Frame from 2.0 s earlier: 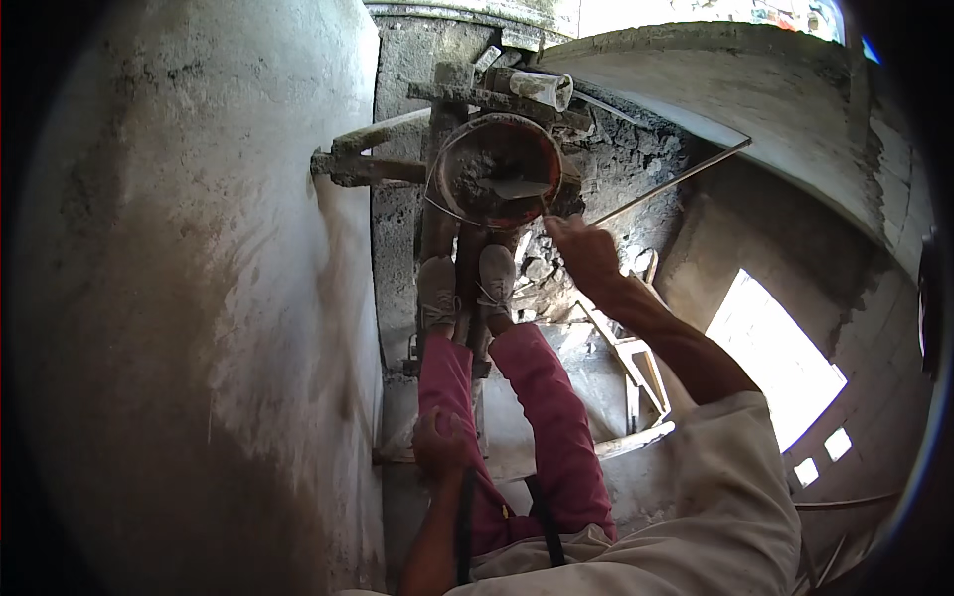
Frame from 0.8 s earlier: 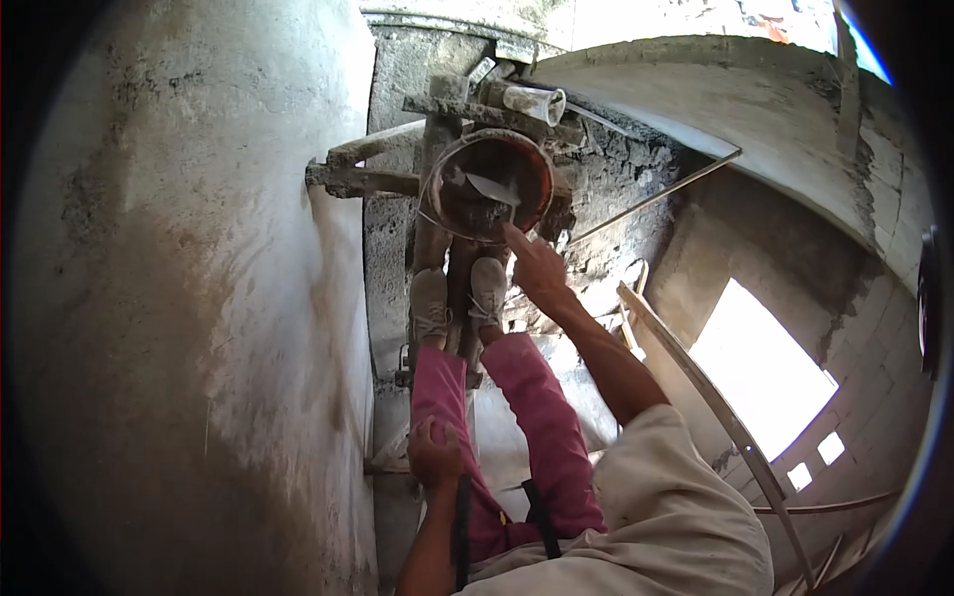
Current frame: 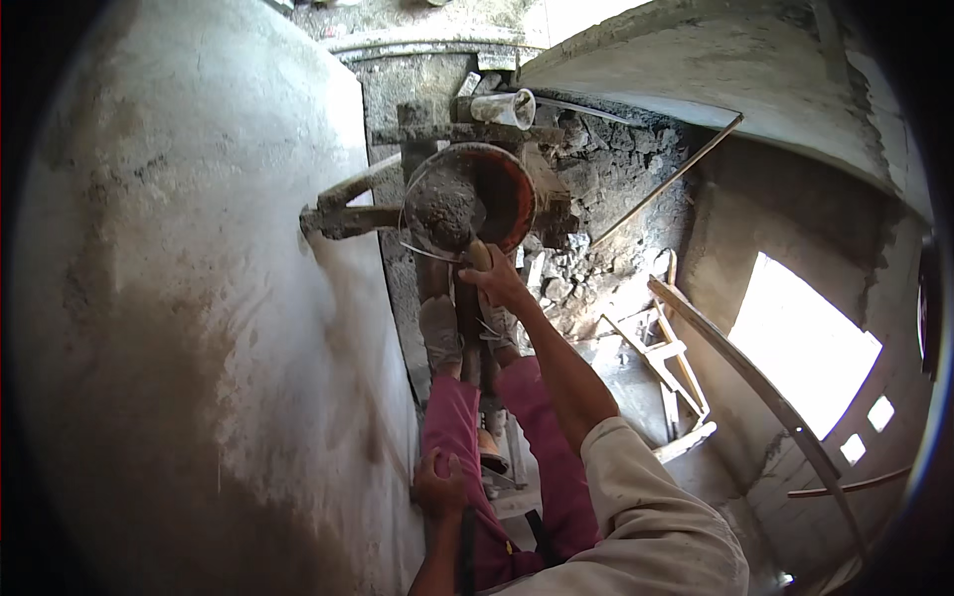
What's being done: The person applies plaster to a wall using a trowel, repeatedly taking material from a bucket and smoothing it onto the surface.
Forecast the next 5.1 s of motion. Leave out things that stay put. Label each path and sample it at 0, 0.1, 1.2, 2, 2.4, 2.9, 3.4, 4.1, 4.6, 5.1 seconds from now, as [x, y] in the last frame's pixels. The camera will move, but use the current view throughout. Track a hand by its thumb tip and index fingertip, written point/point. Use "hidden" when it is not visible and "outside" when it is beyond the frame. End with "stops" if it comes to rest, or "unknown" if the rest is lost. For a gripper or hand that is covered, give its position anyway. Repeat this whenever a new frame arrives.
metal trowel with wooden handle: [456, 223] [487, 219] hidden hidden hidden [575, 280] [473, 224] [494, 277] hidden hidden
left hand: [455, 456]/[440, 449] [456, 455]/[441, 447] [426, 528]/[403, 498] [276, 551]/[255, 510] [347, 566]/[313, 526] [513, 527]/[465, 504] [492, 502]/[440, 500] [479, 522]/[429, 496] [316, 563]/[274, 531] [322, 570]/[279, 536]
right hand: [476, 276]/[486, 250] [492, 287]/[493, 265] unknown

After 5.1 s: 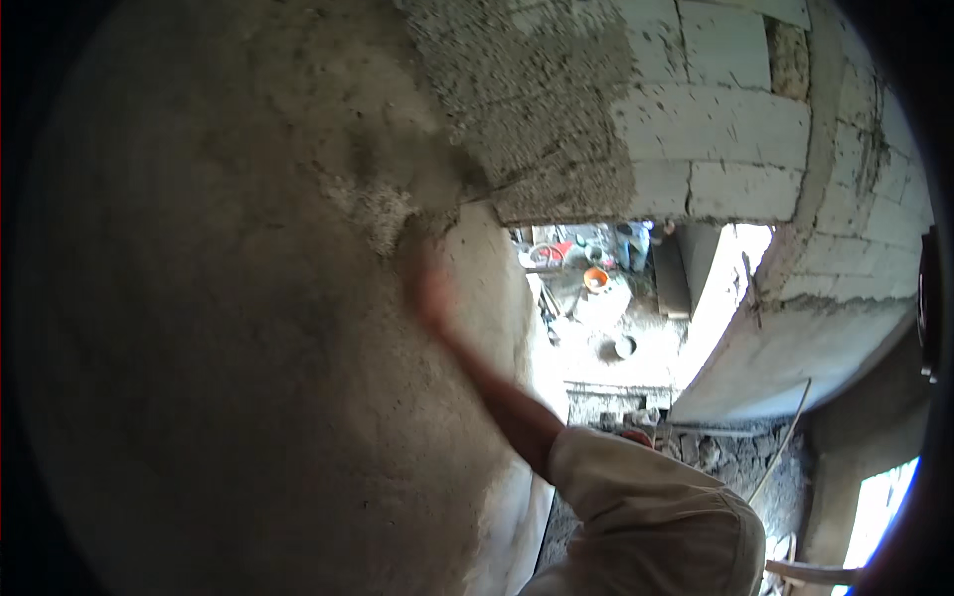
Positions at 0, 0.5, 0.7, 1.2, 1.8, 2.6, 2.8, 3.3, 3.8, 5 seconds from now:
metal trowel with wooden handle: [417, 191] [475, 272] [503, 242] [619, 365] [631, 452] [621, 444] [608, 429] [673, 119] [352, 563] [646, 440]
left hand: [507, 533]/[479, 529] [522, 558]/[497, 556] [532, 543]/[505, 541] [587, 561]/[565, 557] [615, 585]/[584, 576] [601, 577]/[576, 562] [574, 546]/[547, 536] [501, 522]/[472, 523] [547, 530]/[519, 526] [607, 569]/[574, 563]
right hand: [407, 264]/[427, 235] [461, 321]/[464, 319] [494, 261]/[492, 272] [634, 401]/[640, 390] [642, 458]/[646, 457] [632, 471]/[634, 470] [613, 434]/[604, 441] [611, 183]/[635, 179] [437, 552]/[425, 543] [654, 458]/[661, 453]

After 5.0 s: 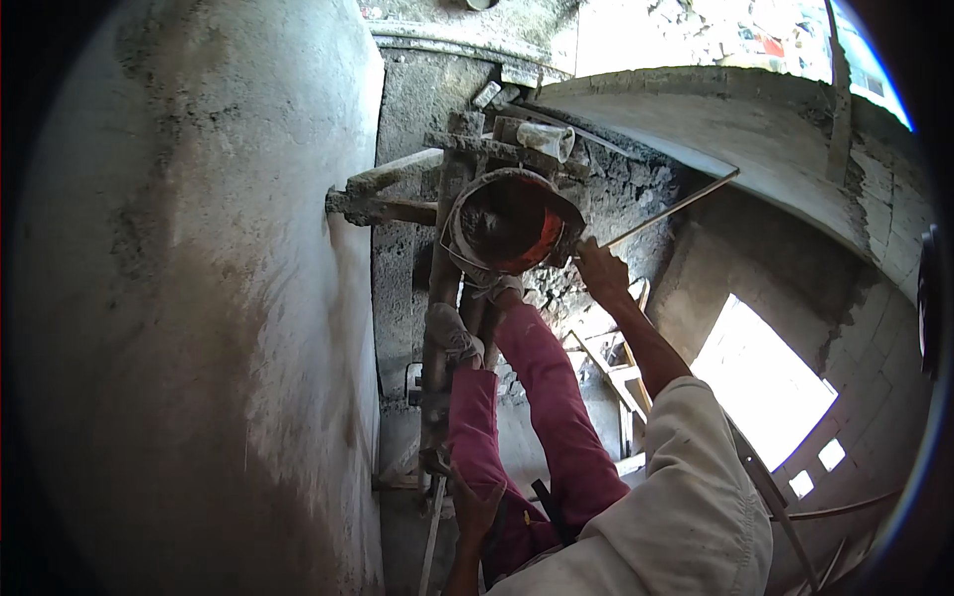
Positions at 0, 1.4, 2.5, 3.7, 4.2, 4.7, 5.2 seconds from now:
metal trowel with wooden handle: [562, 213] [547, 531] hidden [510, 245] [635, 315] [612, 331] [518, 407]
orange mortar bucket with wire handle: [507, 223] [507, 223] [507, 223] [507, 223] [506, 223] [503, 206] [420, 446]
left hand: [506, 486]/[451, 464] [447, 503]/[384, 463] [339, 560]/[274, 518] [504, 474]/[457, 451] [492, 255]/[473, 261] [478, 246]/[467, 244] [381, 458]/[354, 433]
right hand: [576, 261]/[588, 252] [612, 546]/[575, 541] unknown

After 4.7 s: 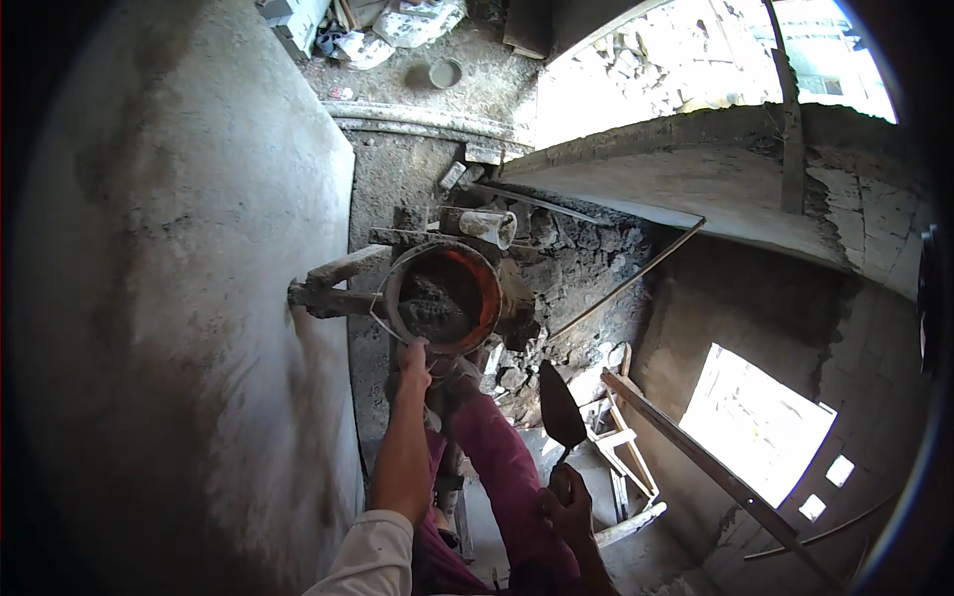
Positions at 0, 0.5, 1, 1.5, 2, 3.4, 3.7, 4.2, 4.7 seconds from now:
metal trowel with wooden handle: [562, 414] [436, 504] outside outside hidden outside outside outside hidden
orange mortar bucket with wire handle: [441, 298] [338, 539] hidden outside outside hidden hidden hidden outside
left hand: [426, 337]/[417, 334] [326, 541]/[304, 517] outside outside outside unknown
right hand: [543, 493]/[564, 468] [485, 562]/[481, 528] outside outside unknown

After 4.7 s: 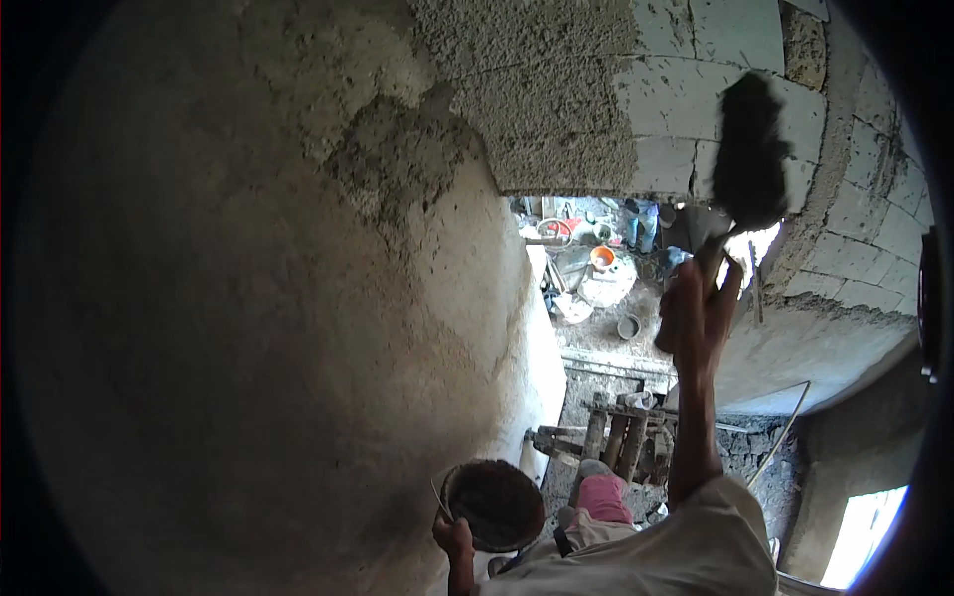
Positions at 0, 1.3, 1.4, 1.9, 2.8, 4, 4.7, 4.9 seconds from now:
metal trowel with wooden handle: [742, 179] [512, 523] [500, 535] [504, 520] [377, 39] [492, 538] [506, 490] [633, 304]
orange mortar bucket with wire handle: [493, 505] [497, 509] [496, 518] [498, 510] [493, 480] [487, 513] [494, 502] [493, 489]
right hand: [690, 260]/[701, 255] [544, 547]/[538, 535] [529, 563]/[525, 551] [538, 531]/[529, 541] [366, 139]/[382, 127] [537, 571]/[516, 558] [554, 509]/[547, 526] [631, 409]/[633, 389]

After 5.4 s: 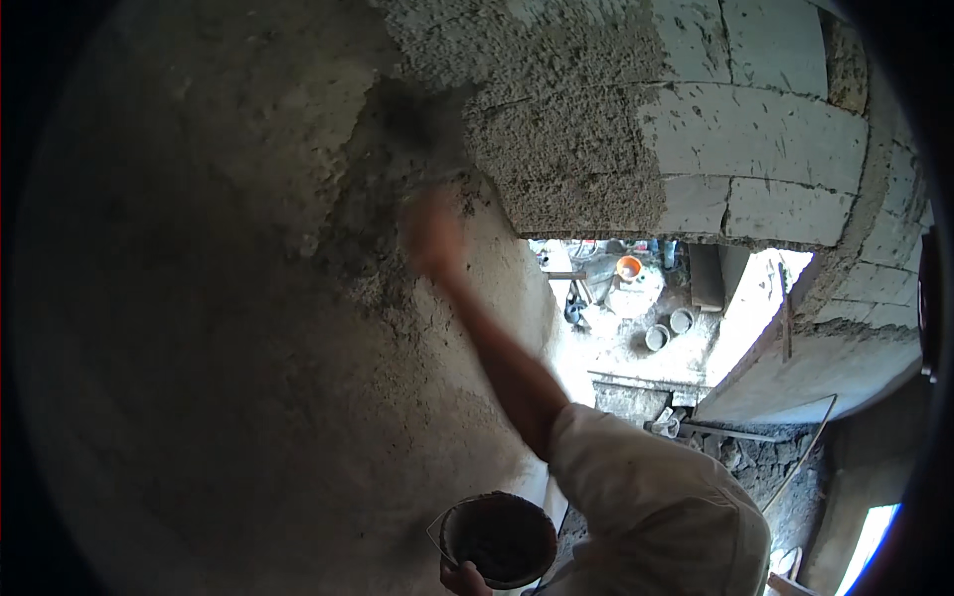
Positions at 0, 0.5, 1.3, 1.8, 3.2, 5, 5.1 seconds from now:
metal trowel with wooden handle: [429, 131] [528, 490] [498, 585] [686, 398] [324, 409] [500, 584] [498, 587]
orange mortar bucket with wire handle: [498, 539] [510, 536] [501, 564] [498, 562] outside [511, 565] [504, 565]
left hand: [469, 571]/[451, 557] [478, 559]/[463, 543] [464, 577]/[459, 557] [464, 579]/[457, 563] outside [474, 576]/[468, 556] [466, 579]/[459, 559]
right hand: [410, 228]/[421, 216] [572, 516]/[566, 501] outside [660, 518]/[646, 488] [338, 439]/[321, 439] outside [534, 595]/outside

